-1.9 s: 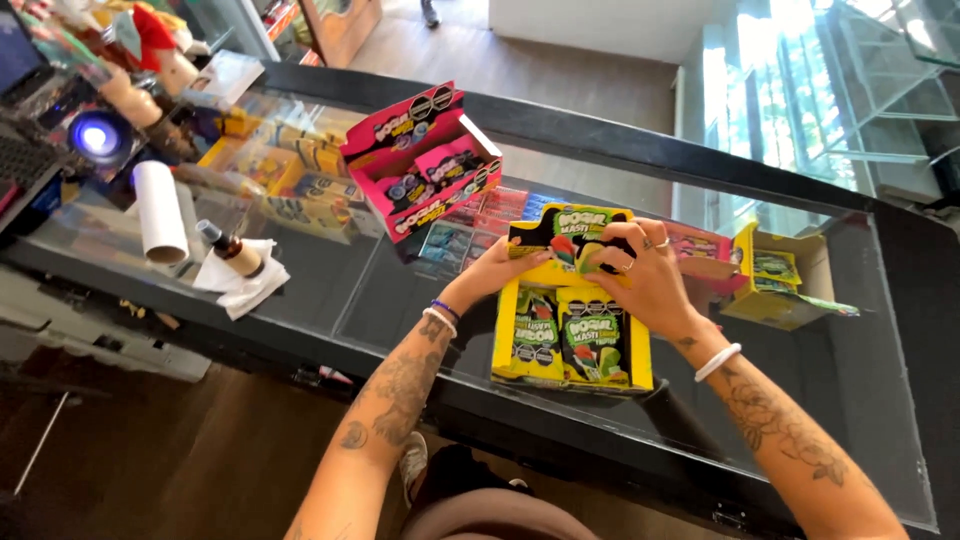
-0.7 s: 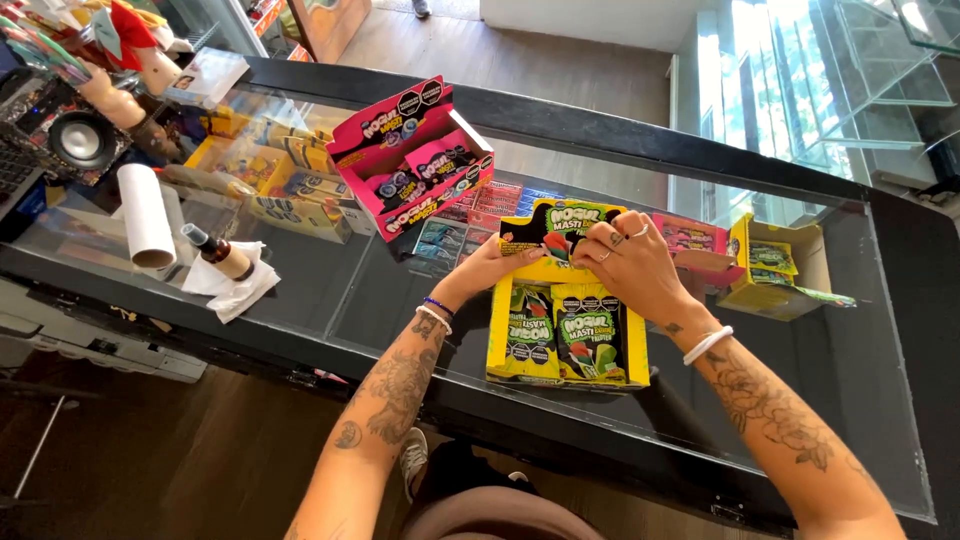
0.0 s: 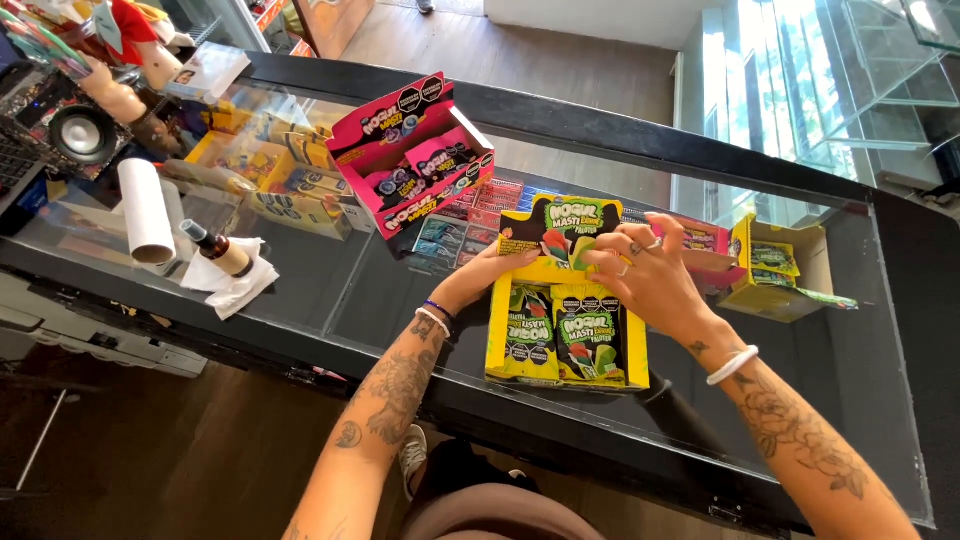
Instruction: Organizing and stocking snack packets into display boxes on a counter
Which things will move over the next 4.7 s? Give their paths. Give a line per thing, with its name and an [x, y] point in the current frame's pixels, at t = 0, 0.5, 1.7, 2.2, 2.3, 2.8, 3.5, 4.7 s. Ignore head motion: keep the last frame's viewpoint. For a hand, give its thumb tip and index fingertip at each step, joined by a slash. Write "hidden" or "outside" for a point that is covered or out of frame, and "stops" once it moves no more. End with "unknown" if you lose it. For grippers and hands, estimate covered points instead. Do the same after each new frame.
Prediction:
yellow candy display box: [566, 301] [566, 305] [566, 302] [569, 304] [568, 303] [568, 302] [580, 282] [590, 280]
left hand: [537, 264]/[548, 246] [538, 265]/[542, 248] [538, 268]/[546, 248] [535, 266]/[544, 247] [536, 266]/[545, 247] [537, 264]/[546, 248] [537, 258]/[555, 252] [532, 245]/[550, 238]
right hand: [585, 276]/[588, 257] [573, 278]/[580, 257] [577, 276]/[583, 266] [577, 256]/[584, 257] [574, 255]/[585, 258] [581, 260]/[582, 256] [578, 250]/[571, 254] [585, 236]/[576, 246]

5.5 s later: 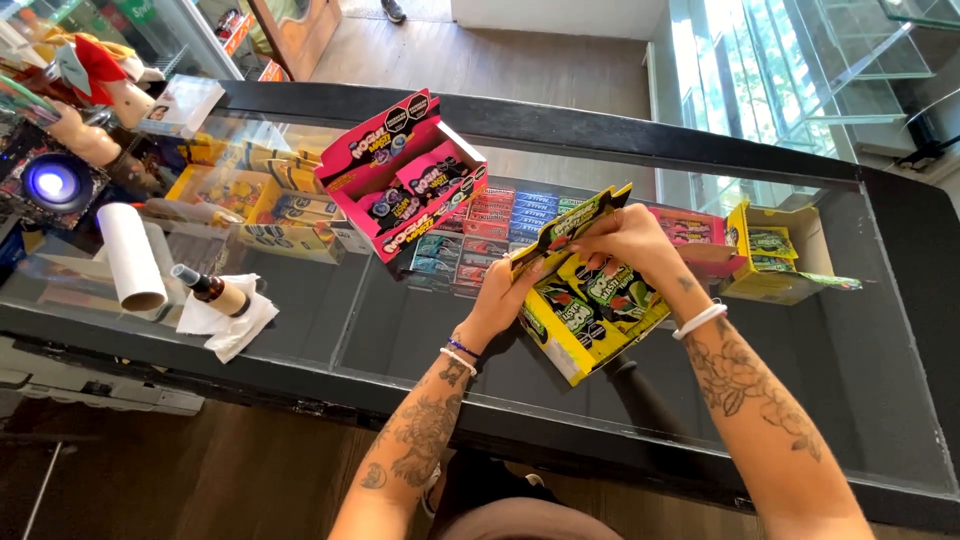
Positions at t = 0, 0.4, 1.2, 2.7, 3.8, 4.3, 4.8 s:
yellow candy display box: [593, 285] [593, 285] [593, 283] [581, 276] [576, 274] [569, 290] [583, 286]
left hand: [542, 262]/[532, 292] [544, 261]/[535, 293] [543, 260]/[533, 293] [517, 250]/[527, 240] [541, 262]/[547, 230] [547, 264]/[553, 232] [592, 334]/[596, 308]
right hand: [577, 247]/[577, 244] [584, 258]/[584, 248] [584, 239]/[584, 243] [582, 264]/[574, 254] [554, 288]/[545, 262] [595, 296]/[595, 291] [587, 319]/[593, 317]

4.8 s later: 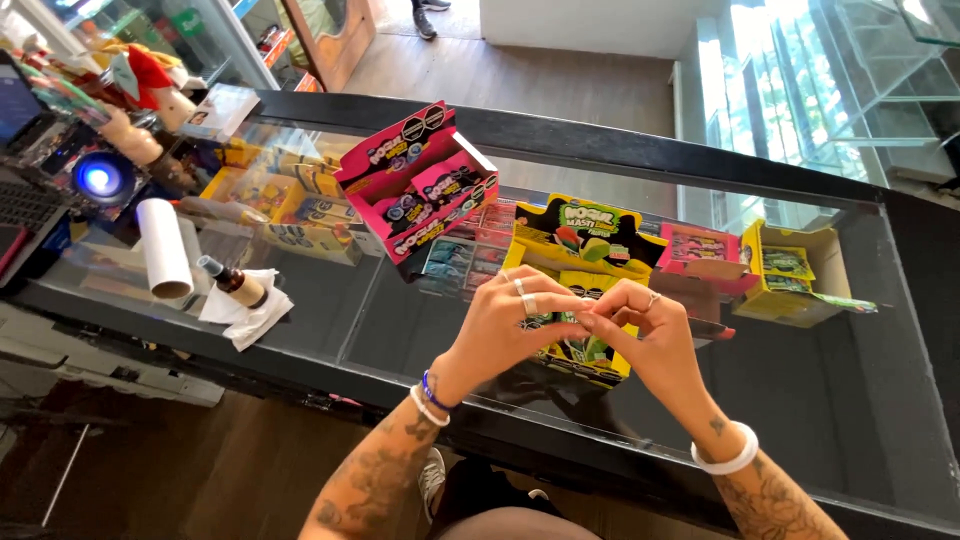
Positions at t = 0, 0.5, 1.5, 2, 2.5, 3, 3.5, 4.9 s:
left hand: [584, 334]/[588, 308] [589, 329]/[589, 326] [581, 321]/[583, 332] [524, 245]/[514, 230] [547, 264]/[559, 253] [542, 263]/[547, 246] [549, 266]/[544, 260] [541, 281]/[549, 276]
right hand: [583, 321]/[589, 319] [597, 333]/[602, 347] [604, 324]/[596, 324] [593, 285]/[589, 285] [583, 263]/[581, 261] [569, 255]/[576, 259] [571, 262]/[573, 258] [569, 258]/[583, 260]

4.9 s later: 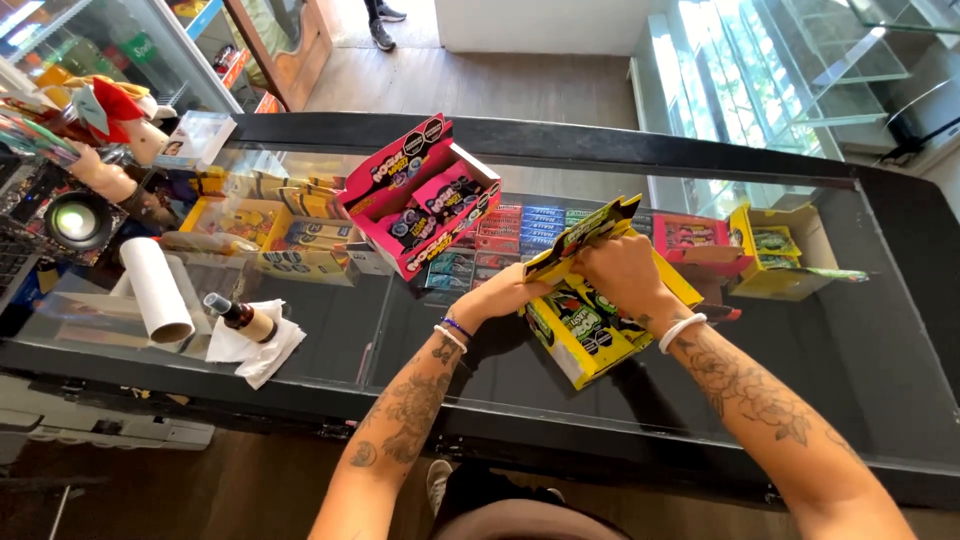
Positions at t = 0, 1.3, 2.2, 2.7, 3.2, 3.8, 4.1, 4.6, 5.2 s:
yellow candy display box: [603, 293] [594, 294] [591, 297] [591, 299] [601, 295] [598, 300] [597, 298] [603, 312] [609, 318]
left hand: [554, 285]/[559, 280] [549, 280]/[561, 270] [550, 280]/[545, 260] [553, 285]/[544, 264] [571, 282]/[543, 262] [574, 280]/[546, 255] [573, 278]/[549, 265] [551, 312]/[528, 263] [548, 351]/[556, 347]
right hand: [577, 260]/[591, 260] [580, 287]/[557, 265] [690, 338]/[695, 334] [590, 291]/[560, 275] [602, 300]/[597, 287] [633, 282]/[634, 272] [632, 287]/[636, 276] [651, 310]/[652, 304] [659, 362]/[689, 327]

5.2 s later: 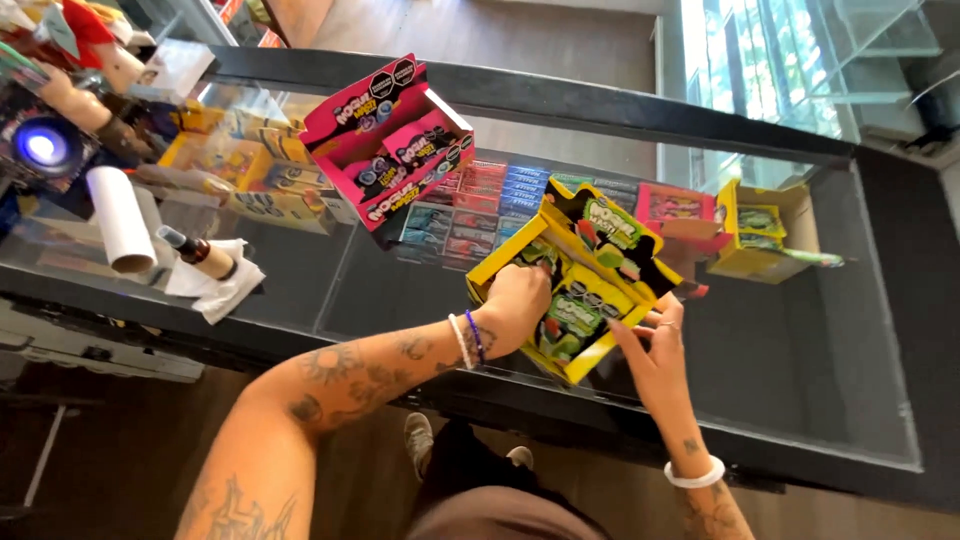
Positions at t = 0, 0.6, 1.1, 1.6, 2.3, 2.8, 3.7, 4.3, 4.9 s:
yellow candy display box: [574, 280] [589, 277] [589, 277] [589, 277] [589, 277] [589, 277] [581, 272] [544, 273] [537, 255]
bunch of yellow-green candy packets: [534, 261] [563, 288] [577, 258] [570, 239] [508, 216] [524, 228] [553, 255] [553, 255] hidden
left hand: [515, 308]/[522, 306] [590, 234]/[597, 229] [549, 276]/[550, 247] [543, 265]/[526, 266] [522, 270]/[499, 280] [534, 272]/[526, 301] [500, 264]/[520, 223] [494, 189]/[493, 171] [486, 307]/[465, 300]
right hand: [616, 327]/[652, 295] [535, 338]/[596, 260] [541, 273]/[601, 262] [554, 255]/[621, 293] [640, 312]/[644, 291] [631, 370]/[628, 363] [626, 314]/[649, 296] [527, 436]/[527, 393] [613, 403]/[604, 398]

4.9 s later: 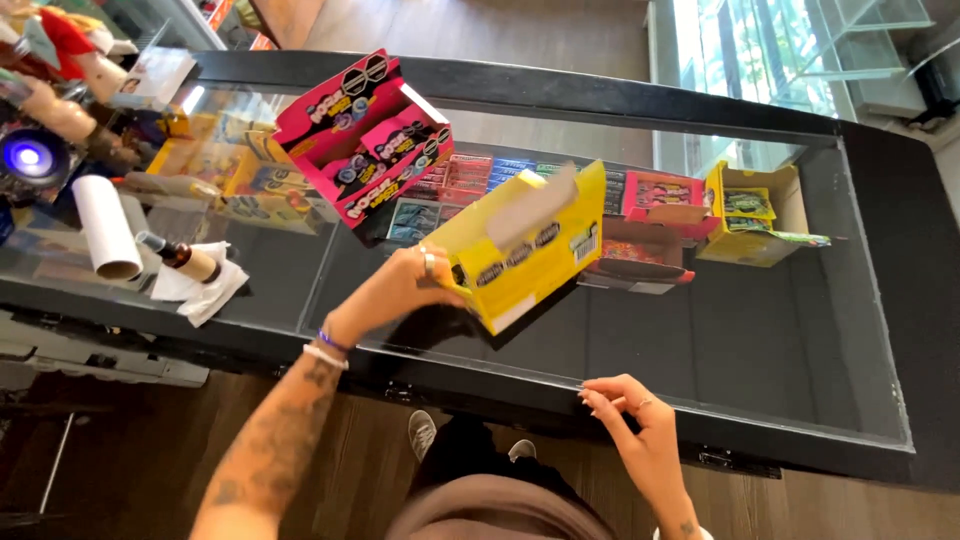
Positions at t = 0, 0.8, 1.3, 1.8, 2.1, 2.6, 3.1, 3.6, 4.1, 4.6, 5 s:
yellow candy display box: [514, 251] [481, 311] [418, 532] [572, 476] [664, 394] [731, 359] [735, 306] [737, 296] stops
pink candy display box: [363, 139] [363, 139] [363, 139] [363, 139] [363, 139] [363, 139] [363, 139] [363, 139] [363, 139] [391, 174] [405, 262]
bunch of yellow-green candy packets: hidden hidden [444, 535] [595, 459] [693, 381] [758, 351] [751, 298] stops
left hand: [463, 305]/[441, 299] [401, 367]/[380, 354] outside [507, 477]/[493, 477] [619, 396]/[611, 388] [660, 335]/[687, 328] [658, 355]/[663, 309] [608, 376]/[603, 330] [356, 233]/[330, 215] [354, 216]/[365, 182] [368, 269]/[341, 221]
right hand: [593, 397]/[584, 392] [554, 489]/[528, 492] outside/[496, 520] [651, 531]/[642, 488] [739, 465]/[735, 468] [793, 427]/[823, 403] [735, 367]/[830, 343] [740, 414]/[784, 403] unknown

